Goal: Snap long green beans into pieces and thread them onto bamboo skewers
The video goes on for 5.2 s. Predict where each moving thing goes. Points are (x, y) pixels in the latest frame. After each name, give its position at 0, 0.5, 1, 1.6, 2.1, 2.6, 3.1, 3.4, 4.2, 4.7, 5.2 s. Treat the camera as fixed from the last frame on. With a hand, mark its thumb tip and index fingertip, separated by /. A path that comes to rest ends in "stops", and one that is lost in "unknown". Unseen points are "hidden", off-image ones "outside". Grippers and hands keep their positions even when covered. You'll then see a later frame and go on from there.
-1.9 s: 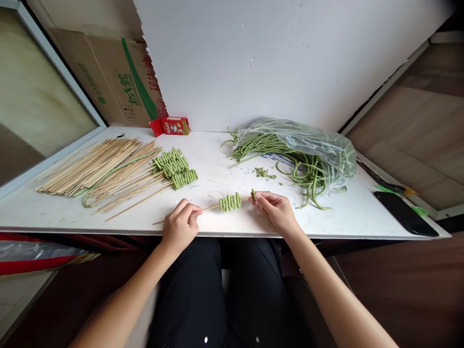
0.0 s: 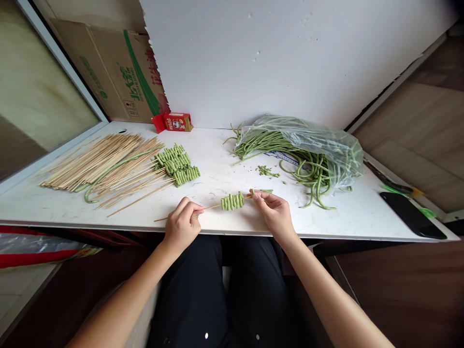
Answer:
short green bean piece: (252, 192) (251, 192) (251, 193) (249, 194) (246, 199) stops
short green bean piece: hidden hidden hidden hidden hidden (271, 201) (272, 201) (264, 191) (259, 191) stops
right hand: (254, 195)/(250, 197) (253, 195)/(250, 199) (252, 196)/(249, 200) (252, 197)/(248, 200) (252, 197)/(249, 195) (274, 192)/(267, 188) (272, 199)/(271, 202) (268, 190)/(262, 195) (261, 192)/(258, 193) (262, 194)/(260, 193) (259, 196)/(259, 196)

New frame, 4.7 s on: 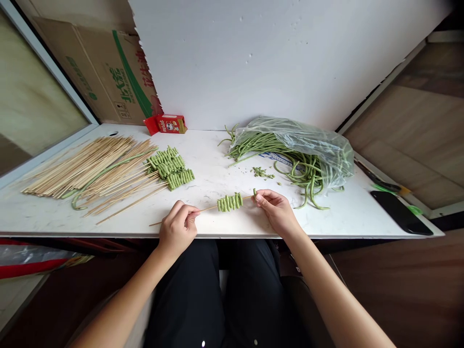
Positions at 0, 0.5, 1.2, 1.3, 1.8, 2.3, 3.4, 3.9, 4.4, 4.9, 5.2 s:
short green bean piece: (254, 193) (255, 194) (254, 197) (253, 196) (253, 195) (252, 195) (244, 201) stops
right hand: (257, 197)/(255, 195) (254, 198)/(254, 198) (257, 196)/(254, 198) (255, 197)/(254, 199) (254, 198)/(253, 199) (254, 199)/(252, 199) (266, 195)/(262, 195) (267, 196)/(263, 198) (266, 193)/(263, 192) (258, 197)/(254, 199) (259, 198)/(255, 198)

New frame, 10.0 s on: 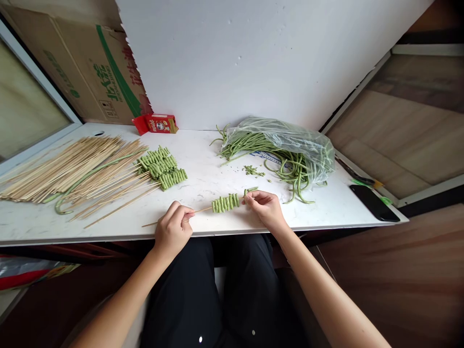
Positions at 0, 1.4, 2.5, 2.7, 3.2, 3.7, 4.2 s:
right hand: (245, 196)/(245, 200) (245, 194)/(243, 198) (243, 195)/(242, 200) (242, 196)/(241, 200) (240, 198)/(239, 200) (249, 191)/(242, 195) (260, 190)/(254, 185)

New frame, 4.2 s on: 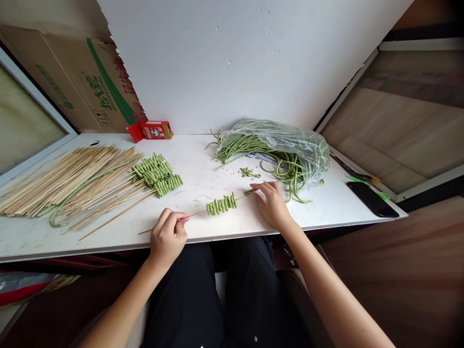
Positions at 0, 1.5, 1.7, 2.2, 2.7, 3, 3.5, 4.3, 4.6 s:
short green bean piece: (250, 192) (240, 193) (240, 193) (239, 194) stops
right hand: (255, 193)/(249, 187) (243, 194)/(238, 196) (243, 194)/(238, 197) (243, 195)/(239, 201) (240, 197)/(238, 200) (241, 196)/(239, 203) (241, 197)/(240, 200) stops

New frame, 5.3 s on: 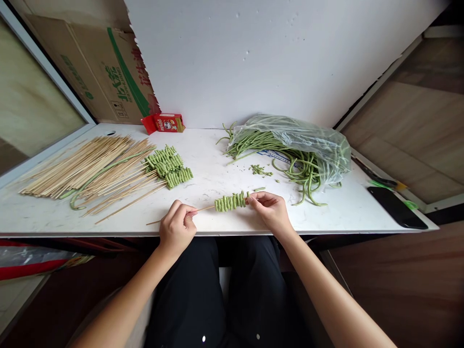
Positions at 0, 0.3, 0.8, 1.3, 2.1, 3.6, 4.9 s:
short green bean piece: (260, 189) (260, 189) (260, 189) (260, 189) (260, 191) (250, 191) (251, 192)
right hand: (248, 198)/(248, 200) (247, 199)/(248, 201) (246, 201)/(246, 202) (246, 200)/(246, 201) (265, 192)/(261, 191) (253, 196)/(249, 194) (252, 198)/(252, 196)

